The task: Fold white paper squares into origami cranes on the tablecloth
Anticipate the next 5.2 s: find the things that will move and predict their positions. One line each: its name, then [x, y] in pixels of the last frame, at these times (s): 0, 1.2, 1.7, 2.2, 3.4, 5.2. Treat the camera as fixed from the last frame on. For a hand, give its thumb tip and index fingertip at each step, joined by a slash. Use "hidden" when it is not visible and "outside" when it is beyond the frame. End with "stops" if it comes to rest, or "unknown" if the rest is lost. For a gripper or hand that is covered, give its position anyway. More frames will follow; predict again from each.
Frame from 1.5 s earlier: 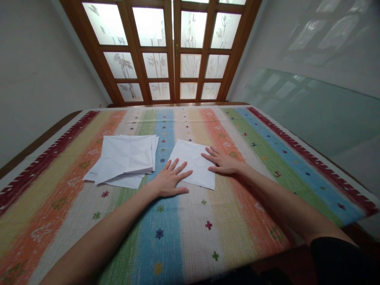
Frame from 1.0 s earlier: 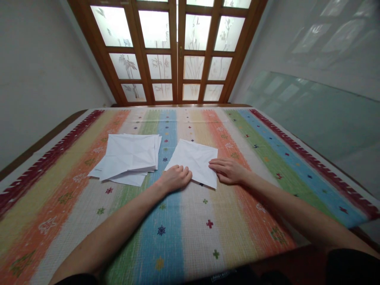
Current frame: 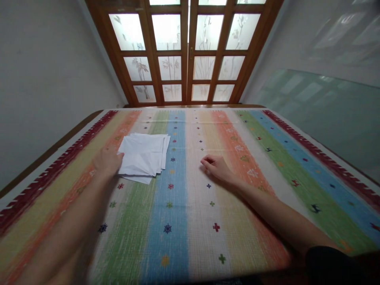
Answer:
white paper square: [141, 154] [144, 152] [140, 141] [142, 151] [135, 152] [137, 154]
stack of white paper squares: [143, 158] [145, 157] [140, 141] [142, 153] [139, 154] [139, 154]
left hand: [124, 151]/[117, 148] [138, 144]/[133, 146] [130, 142]/[126, 137] unknown
right hand: [202, 161]/[202, 166] [157, 152]/[165, 140] [153, 143]/[159, 133] [156, 151]/[162, 142] [215, 204]/[203, 173] [220, 180]/[214, 178]

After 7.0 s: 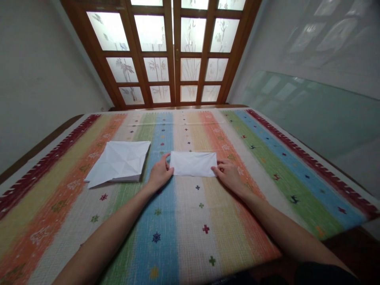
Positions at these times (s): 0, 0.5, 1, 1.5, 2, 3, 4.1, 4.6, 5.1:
white paper square: [193, 164] [193, 165] [196, 166] [184, 163] [182, 162] [180, 153] [178, 160] [180, 161] [181, 159]
left hand: [171, 168]/[170, 155] [202, 175]/[201, 161] [194, 173]/[191, 158] [192, 179]/[191, 177] [185, 173]/[183, 176] [170, 150]/[169, 150] [182, 167]/[180, 163] [184, 170]/[187, 162] [183, 163]/[184, 166]
right hand: [212, 167]/[216, 175] [207, 176]/[202, 165] [215, 178]/[209, 176] [198, 179]/[198, 180] [201, 171]/[199, 172] [195, 183]/[195, 165] [197, 162]/[196, 162] [203, 162]/[200, 163] [212, 159]/[213, 152]

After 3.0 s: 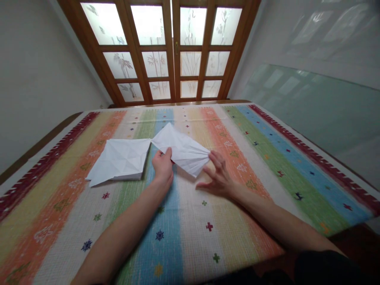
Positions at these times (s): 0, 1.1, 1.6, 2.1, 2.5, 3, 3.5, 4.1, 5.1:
white paper square: [181, 150] [179, 157] [181, 158] [182, 156] [189, 161] [191, 170] [190, 165] [192, 164] [186, 159]
left hand: [172, 147]/[171, 147] [183, 164]/[182, 160] [186, 167]/[188, 159] [184, 161]/[185, 164] [180, 148]/[184, 152] [182, 165]/[187, 158] [182, 166]/[186, 157] [186, 176]/[194, 169] [174, 147]/[171, 162]
right hand: [197, 180]/[197, 162] [199, 159]/[198, 159] [205, 159]/[202, 160] [214, 156]/[215, 148] [202, 169]/[196, 165] [204, 175]/[196, 172] [201, 167]/[205, 173] [209, 170]/[210, 171] [187, 163]/[187, 162]

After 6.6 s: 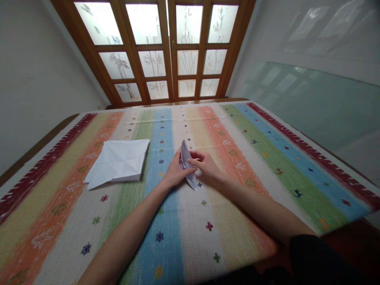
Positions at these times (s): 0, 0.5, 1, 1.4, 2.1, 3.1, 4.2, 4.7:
white paper square: [188, 163] [194, 164] [191, 165] [191, 159] [187, 167] [189, 171] [191, 171] [193, 172]
left hand: [196, 168]/[186, 147] [194, 171]/[193, 151] [184, 165]/[185, 148] [188, 169]/[191, 169] [190, 172]/[198, 165] [187, 184]/[189, 164] [191, 176]/[190, 161] [197, 180]/[197, 162]
right hand: [188, 161]/[184, 154] [193, 161]/[199, 139] [198, 162]/[190, 152] [197, 162]/[188, 155] [199, 170]/[187, 163] [203, 204]/[197, 177] [198, 206]/[194, 186] [200, 195]/[196, 182]

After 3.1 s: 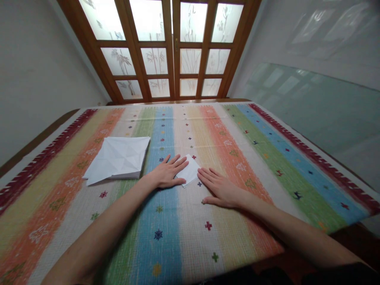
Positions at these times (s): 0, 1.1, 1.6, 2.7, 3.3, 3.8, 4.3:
white paper square: [189, 169] [191, 170] [193, 171] [185, 164] [183, 160] stops
left hand: [187, 182]/[189, 163] [191, 175]/[191, 160] [196, 180]/[197, 161] [182, 179]/[184, 157] [174, 166]/[178, 154] [173, 157]/[175, 147] [183, 172]/[178, 146]
right hand: [202, 203]/[196, 176] [198, 205]/[193, 185] [200, 194]/[196, 181] [195, 171]/[197, 172] [190, 172]/[186, 168] [176, 174]/[178, 166] unknown

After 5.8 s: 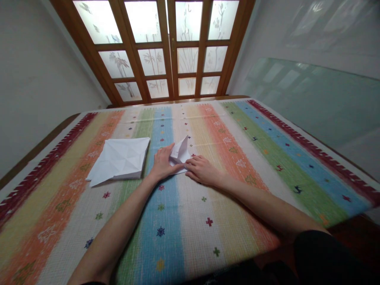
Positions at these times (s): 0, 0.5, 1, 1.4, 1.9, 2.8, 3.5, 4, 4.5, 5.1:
left hand: [182, 164]/[174, 144] [180, 163]/[179, 167] [181, 160]/[180, 161] [181, 169]/[179, 160] [179, 163]/[177, 163] [181, 165]/[180, 165] [181, 163]/[180, 163] [181, 158]/[176, 135] [181, 155]/[178, 137] [173, 155]/[170, 157]
right hand: [185, 175]/[184, 169] [189, 173]/[185, 171] [192, 173]/[189, 173] [191, 174]/[188, 173] [192, 173]/[188, 173] [192, 174]/[188, 173] [191, 173]/[189, 172] [187, 174]/[186, 172] stops

